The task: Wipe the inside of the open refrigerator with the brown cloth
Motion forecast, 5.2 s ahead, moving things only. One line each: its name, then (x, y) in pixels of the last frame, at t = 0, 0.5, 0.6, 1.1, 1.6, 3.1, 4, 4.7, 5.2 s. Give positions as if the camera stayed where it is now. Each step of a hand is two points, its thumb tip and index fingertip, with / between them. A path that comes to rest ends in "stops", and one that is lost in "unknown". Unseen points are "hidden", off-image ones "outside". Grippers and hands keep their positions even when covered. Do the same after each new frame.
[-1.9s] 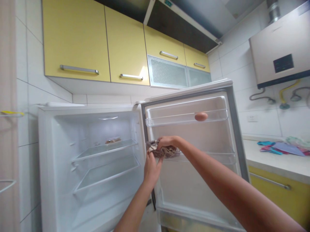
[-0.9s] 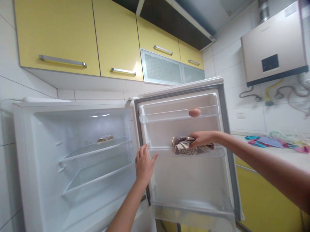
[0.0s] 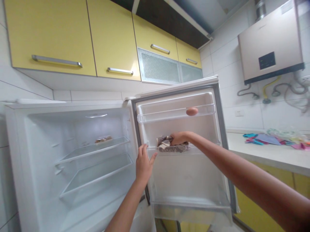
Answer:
brown patterned cloth: (172, 145) (160, 145) (163, 145) (199, 143) (195, 141) (198, 141) (154, 135) (192, 129) (180, 132)
right hand: (174, 147)/(173, 146) (160, 152)/(159, 147) (166, 152)/(166, 146) (207, 149)/(203, 143) (200, 145)/(197, 141) (204, 144)/(199, 141) (150, 136)/(148, 136) (197, 133)/(192, 127) (177, 133)/(181, 127)

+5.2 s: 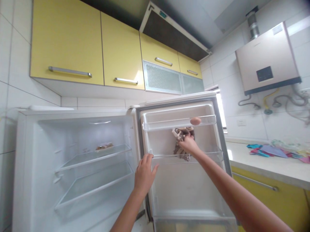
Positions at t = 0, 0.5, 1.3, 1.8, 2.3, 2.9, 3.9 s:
brown patterned cloth: (183, 141) (170, 144) (142, 150) (136, 133) (152, 123) (210, 121) (154, 134)
left hand: (156, 164)/(154, 157) (156, 165)/(152, 154) (135, 149)/(143, 141) (146, 134)/(144, 134) (160, 134)/(157, 123) (220, 133)/(226, 126) (165, 134)/(152, 129)

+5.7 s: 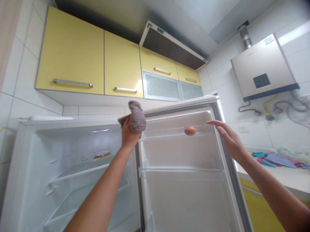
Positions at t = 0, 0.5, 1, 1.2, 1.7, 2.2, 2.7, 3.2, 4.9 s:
brown patterned cloth: hidden hidden (171, 127) (178, 126) (195, 123) (192, 125) (156, 130) hidden (192, 124)
brown egg: (190, 131) (190, 131) (190, 130) (198, 128) (206, 128) (205, 128) (194, 130) (194, 130) (207, 128)
right hand: (218, 127)/(209, 124) (216, 127)/(209, 124) (215, 127)/(208, 123) (215, 127)/(208, 123) (213, 128)/(206, 124) (209, 132)/(205, 124) (209, 132)/(205, 124) (210, 130)/(205, 124) (211, 130)/(205, 124)

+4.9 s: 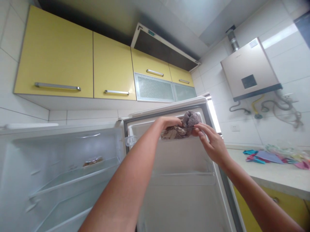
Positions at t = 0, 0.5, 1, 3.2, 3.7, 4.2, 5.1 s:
brown patterned cloth: (182, 127) (163, 131) (147, 134) outside outside outside outside
brown egg: (196, 131) (187, 134) (187, 134) (187, 134) hidden hidden hidden
left hand: (183, 128)/(185, 130) (162, 135)/(166, 134) (142, 138)/(145, 136) outside unknown
right hand: (199, 133)/(194, 127) (200, 133)/(195, 127) (201, 133)/(195, 127) outside/(121, 229) outside (102, 230)/(106, 220) outside

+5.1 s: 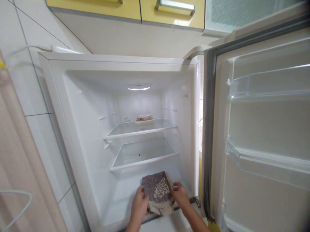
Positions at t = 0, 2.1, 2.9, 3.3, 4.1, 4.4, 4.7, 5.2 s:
brown patterned cloth: (158, 192) (159, 199) (138, 194) (175, 187) (167, 165) (164, 160) (164, 160) (166, 175)
right hand: (173, 190)/(172, 184) (146, 211)/(150, 191) (124, 203)/(128, 189) (165, 192)/(167, 180) (158, 168)/(160, 161) (158, 162)/(159, 157) (157, 164)/(158, 157) (156, 177)/(158, 168)

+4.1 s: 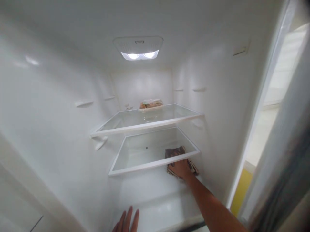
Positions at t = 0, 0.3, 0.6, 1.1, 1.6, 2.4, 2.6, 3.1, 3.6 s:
brown patterned cloth: (180, 162) (176, 154) (176, 155) (180, 175) (186, 200) (143, 206) (142, 205) (171, 194) (147, 212)
right hand: (170, 165)/(171, 157) (168, 158)/(169, 150) (167, 160)/(169, 151) (168, 179)/(170, 165) (174, 209)/(173, 191) outside/(124, 208) (123, 228)/(125, 205) (155, 204)/(157, 186) (132, 216)/(131, 208)

